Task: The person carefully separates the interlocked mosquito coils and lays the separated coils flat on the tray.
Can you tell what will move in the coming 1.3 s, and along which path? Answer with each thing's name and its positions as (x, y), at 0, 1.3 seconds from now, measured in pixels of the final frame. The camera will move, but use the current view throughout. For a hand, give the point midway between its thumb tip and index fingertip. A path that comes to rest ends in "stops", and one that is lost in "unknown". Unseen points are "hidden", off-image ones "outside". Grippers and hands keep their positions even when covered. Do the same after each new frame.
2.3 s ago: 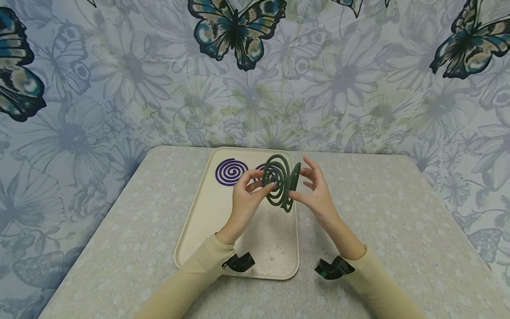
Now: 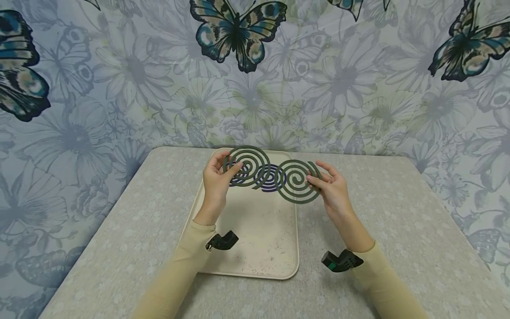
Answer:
green spiral mosquito coil: (246, 166) (225, 209)
green spiral mosquito coil: (299, 181) (285, 194)
left hand: (230, 158) (219, 196)
right hand: (305, 169) (289, 182)

